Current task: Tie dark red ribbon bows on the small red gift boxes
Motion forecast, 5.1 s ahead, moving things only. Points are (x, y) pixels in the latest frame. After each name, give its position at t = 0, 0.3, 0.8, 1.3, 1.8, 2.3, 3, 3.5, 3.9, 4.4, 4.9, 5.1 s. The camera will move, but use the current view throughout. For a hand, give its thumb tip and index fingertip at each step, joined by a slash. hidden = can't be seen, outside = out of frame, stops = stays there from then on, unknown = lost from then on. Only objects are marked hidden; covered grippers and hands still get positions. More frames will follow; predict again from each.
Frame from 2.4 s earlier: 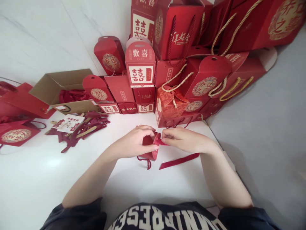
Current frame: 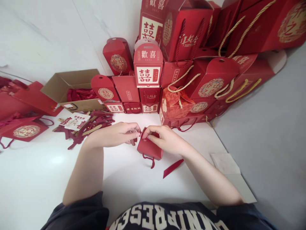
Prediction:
small red gift box with cord handle: (151, 146) (151, 144) (151, 144) (151, 144) (149, 145) (145, 149) (145, 151) (145, 151) (145, 151) (145, 151) (151, 149) (152, 149)
dark red satin ribbon: (173, 167) (165, 144) (136, 133) (136, 135) (137, 141) (137, 147) (145, 138) (144, 139) (143, 139) (153, 133) (162, 121) (167, 119)
left hand: (141, 135)/(140, 139) (124, 121)/(122, 128) (83, 106)/(88, 116) (60, 106)/(64, 119) (35, 124)/(54, 130) (33, 141)/(58, 150) (144, 123)/(142, 121) (158, 121)/(150, 121) (157, 122)/(150, 116) (144, 135)/(148, 122) (145, 154)/(153, 138) (149, 152)/(156, 133)
right hand: (150, 136)/(143, 140) (164, 125)/(162, 129) (171, 143)/(167, 147) (191, 140)/(186, 138) (200, 124)/(193, 118) (195, 108)/(199, 89) (173, 110)/(166, 110) (156, 126)/(158, 137) (156, 122)/(159, 137) (172, 104)/(157, 109) (188, 87)/(166, 95) (193, 87)/(170, 94)

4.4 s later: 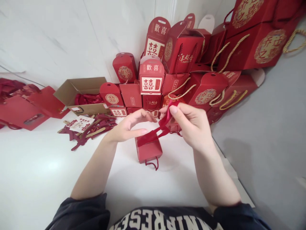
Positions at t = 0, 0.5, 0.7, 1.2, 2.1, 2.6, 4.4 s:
small red gift box with cord handle: (149, 148) (153, 149) (154, 149) (155, 150) (159, 149) (159, 150) (157, 150)
dark red satin ribbon: (157, 131) (165, 121) (169, 119) (174, 117) (167, 114) (158, 135) (146, 151)
left hand: (148, 134)/(152, 123) (147, 154)/(155, 140) (151, 152)/(158, 136) (155, 151)/(162, 138) (161, 148)/(162, 146) (162, 149)/(161, 148) (159, 145)/(159, 142)
right hand: (173, 108)/(160, 112) (185, 94)/(168, 100) (189, 94)/(171, 99) (197, 90)/(178, 94) (177, 87)/(163, 94) (168, 140)/(168, 144) (157, 144)/(149, 146)

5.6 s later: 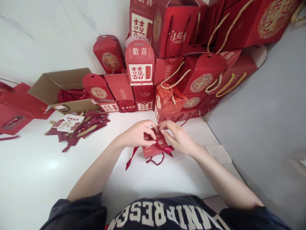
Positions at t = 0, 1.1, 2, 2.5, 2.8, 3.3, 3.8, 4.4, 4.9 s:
dark red satin ribbon: (158, 140) (160, 139) (161, 138) (163, 134) (167, 129) (167, 135) (160, 137) (159, 135) (157, 136)
left hand: (155, 143)/(157, 142) (156, 134)/(156, 134) (157, 134)/(156, 134) (157, 135)/(156, 134) (158, 135)/(157, 135) (159, 136)/(159, 135) (156, 137)/(150, 137) (153, 136)/(145, 138) (147, 138)/(143, 141)
right hand: (163, 132)/(159, 132) (162, 134)/(159, 133) (164, 134)/(159, 130) (167, 124)/(167, 122) (187, 121)/(184, 117) (172, 124)/(168, 140) (165, 135)/(169, 140) (167, 134)/(173, 140) (165, 135)/(174, 140)

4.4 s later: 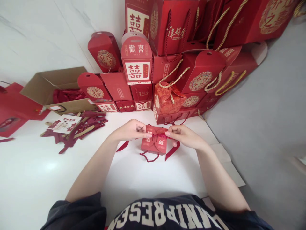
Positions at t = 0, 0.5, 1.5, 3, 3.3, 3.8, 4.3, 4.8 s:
left hand: (151, 136)/(144, 138) (146, 138)/(142, 141) (158, 135)/(159, 134) (157, 136)/(154, 132) (156, 134)/(152, 132) (157, 134)/(153, 132) (155, 135)/(159, 131) (154, 136)/(154, 137)
right hand: (165, 134)/(172, 140) (164, 135)/(173, 140) (163, 135)/(173, 140) (160, 129)/(160, 131) (158, 134)/(158, 133) (161, 137)/(156, 138) (158, 136)/(160, 134) (157, 134)/(155, 134)

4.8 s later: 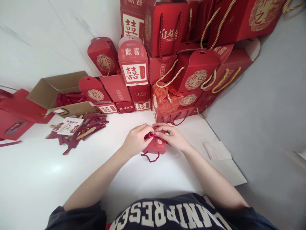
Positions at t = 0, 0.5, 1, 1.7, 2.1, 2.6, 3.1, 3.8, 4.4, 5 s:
dark red satin ribbon: (153, 135) (155, 137) (153, 138) (156, 137) (159, 137) (158, 140) (157, 139) (155, 136) (154, 139) (153, 139)
left hand: (152, 135)/(153, 136) (152, 137)/(151, 137) (147, 138)/(144, 139) (143, 140)/(142, 138) (154, 147)/(161, 147) (149, 149)/(150, 141) (151, 143)/(150, 145) (149, 133)/(143, 140) (160, 144)/(145, 144) (156, 146)/(143, 143)
right hand: (156, 133)/(154, 134) (156, 133)/(158, 136) (160, 133)/(164, 136) (166, 128)/(165, 127) (159, 144)/(154, 135) (163, 142)/(163, 142) (165, 140)/(165, 139) (167, 146)/(167, 147) (158, 129)/(152, 130) (158, 136)/(157, 132)

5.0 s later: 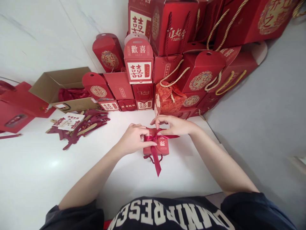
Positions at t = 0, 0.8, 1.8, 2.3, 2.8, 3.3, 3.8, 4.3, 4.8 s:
left hand: (157, 145)/(144, 142) (157, 144)/(143, 141) (152, 133)/(141, 138) (151, 131)/(142, 137) (154, 140)/(145, 139) (151, 131)/(142, 137) (154, 134)/(148, 138) (156, 142)/(153, 136) (157, 142)/(155, 136)
right hand: (159, 135)/(159, 131) (161, 140)/(163, 141) (162, 133)/(167, 138) (165, 132)/(164, 135) (167, 138)/(171, 142) (170, 141)/(168, 141) (167, 143)/(163, 135) (163, 136)/(165, 138) (164, 134)/(168, 138)

